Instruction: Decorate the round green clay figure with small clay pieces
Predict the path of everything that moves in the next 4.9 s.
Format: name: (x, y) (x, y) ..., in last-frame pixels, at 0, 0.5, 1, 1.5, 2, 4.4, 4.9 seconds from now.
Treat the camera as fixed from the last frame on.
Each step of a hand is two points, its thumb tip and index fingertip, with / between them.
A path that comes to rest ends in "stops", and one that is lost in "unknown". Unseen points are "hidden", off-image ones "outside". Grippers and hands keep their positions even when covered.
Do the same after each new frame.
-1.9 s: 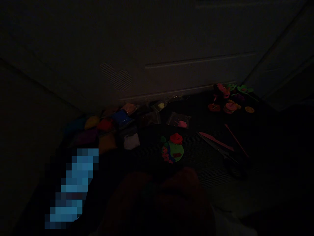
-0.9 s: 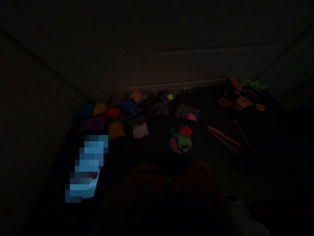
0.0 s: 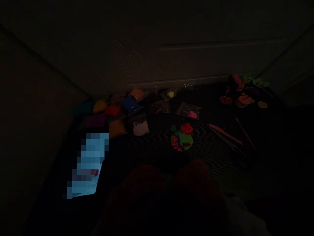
bag of green clay: (167, 180) (166, 183) (142, 147) (139, 142) (140, 138) (141, 141) (141, 141)
left hand: (161, 187)/(164, 169) (162, 193)/(161, 172) (141, 153)/(134, 144) (141, 152)/(134, 139) (137, 150)/(132, 136) unknown
right hand: (180, 186)/(173, 186) (186, 181)/(181, 182) (189, 178)/(183, 169) (193, 172)/(190, 170) (191, 177)/(193, 174) (192, 173)/(188, 168) (189, 170)/(186, 164)

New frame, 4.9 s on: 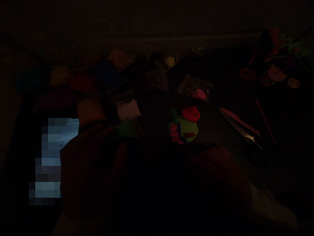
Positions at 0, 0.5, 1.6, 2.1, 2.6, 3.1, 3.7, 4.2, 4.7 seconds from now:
right hand: (191, 168)/(187, 159) (191, 175)/(184, 160) (190, 188)/(180, 166) (191, 189)/(182, 165) (191, 191)/(180, 168) (190, 201)/(177, 174) (203, 176)/(189, 158) (191, 192)/(179, 169) (191, 205)/(179, 175)

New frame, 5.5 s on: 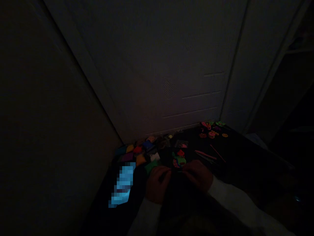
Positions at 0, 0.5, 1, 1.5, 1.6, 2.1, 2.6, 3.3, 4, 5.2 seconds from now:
small green clay strip: (180, 172) (185, 183) (189, 190) (191, 192) (190, 191) (189, 193) (190, 192) (190, 193) (188, 192) (196, 205)
left hand: (169, 169)/(170, 168) (177, 195)/(180, 183) (179, 195)/(181, 191) (181, 201)/(182, 193) (183, 202)/(183, 197) (184, 198)/(185, 194) (185, 200)/(189, 193) (184, 202)/(188, 195) (181, 201)/(183, 193) (190, 214)/(192, 205)
right hand: (185, 170)/(182, 168) (195, 190)/(190, 184) (196, 201)/(193, 185) (199, 201)/(196, 196) (198, 198)/(196, 193) (195, 202)/(192, 197) (197, 202)/(192, 196) (196, 200)/(193, 196) (196, 203)/(192, 196) (201, 205)/(196, 198)

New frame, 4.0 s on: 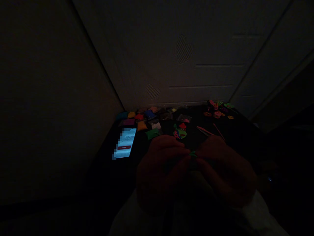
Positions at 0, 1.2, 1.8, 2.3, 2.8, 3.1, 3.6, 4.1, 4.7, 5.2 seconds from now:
small green clay strip: (193, 154) (200, 165) (200, 165) (199, 167) (197, 165) (196, 162) (192, 154) (191, 158) stops
left hand: (184, 160)/(189, 153) (192, 172)/(197, 164) (194, 169)/(198, 164) (193, 168)/(198, 164) (191, 164)/(195, 165) (191, 161)/(194, 161) (187, 155)/(190, 154) (185, 159)/(190, 151) (186, 163)/(191, 155) (188, 164)/(189, 157)
right hand: (199, 164)/(197, 157) (205, 166)/(202, 159) (205, 168)/(202, 163) (203, 166)/(200, 162) (201, 165)/(198, 160) (203, 161)/(199, 153) (196, 161)/(196, 153) (196, 165)/(194, 158) stops

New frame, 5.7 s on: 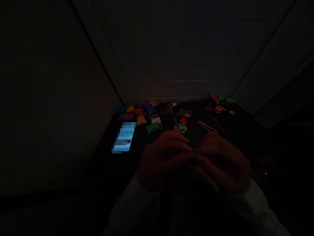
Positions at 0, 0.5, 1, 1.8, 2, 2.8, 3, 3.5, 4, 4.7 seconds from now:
small green clay strip: (194, 154) (194, 154) (196, 153) (195, 149) (195, 149) (190, 136) (186, 135) (183, 139) stops
left hand: (188, 157)/(192, 151) (189, 157)/(193, 152) (191, 156)/(195, 151) (187, 157)/(193, 150) (187, 155)/(190, 147) (178, 139)/(179, 138) (177, 138)/(178, 136) (181, 141)/(182, 140) (181, 142)/(183, 142) (180, 145)/(180, 140)
right hand: (198, 160)/(196, 153) (199, 158)/(196, 151) (199, 157)/(198, 151) (199, 156)/(199, 149) (199, 156)/(199, 150) (194, 143)/(192, 137) (190, 141)/(188, 136) (187, 142)/(185, 140) stops

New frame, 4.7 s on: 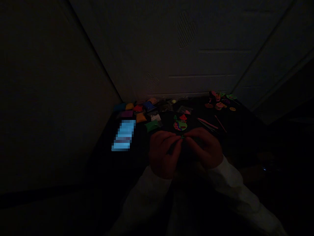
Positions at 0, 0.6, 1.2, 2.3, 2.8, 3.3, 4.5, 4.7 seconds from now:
small green clay strip: (183, 137) (183, 138) (183, 137) (183, 139) (185, 135) (183, 136) (186, 123) (185, 123)
left hand: (180, 142)/(180, 138) (180, 143)/(180, 138) (180, 144)/(180, 139) (178, 142)/(182, 141) (176, 140)/(179, 138) (178, 140)/(181, 139) (169, 137)/(173, 138) (169, 138)/(174, 139)
right hand: (188, 141)/(185, 137) (188, 142)/(186, 138) (188, 143)/(186, 139) (189, 144)/(186, 140) (190, 141)/(187, 135) (186, 140)/(184, 136) (188, 124)/(187, 123) (188, 125)/(187, 123)

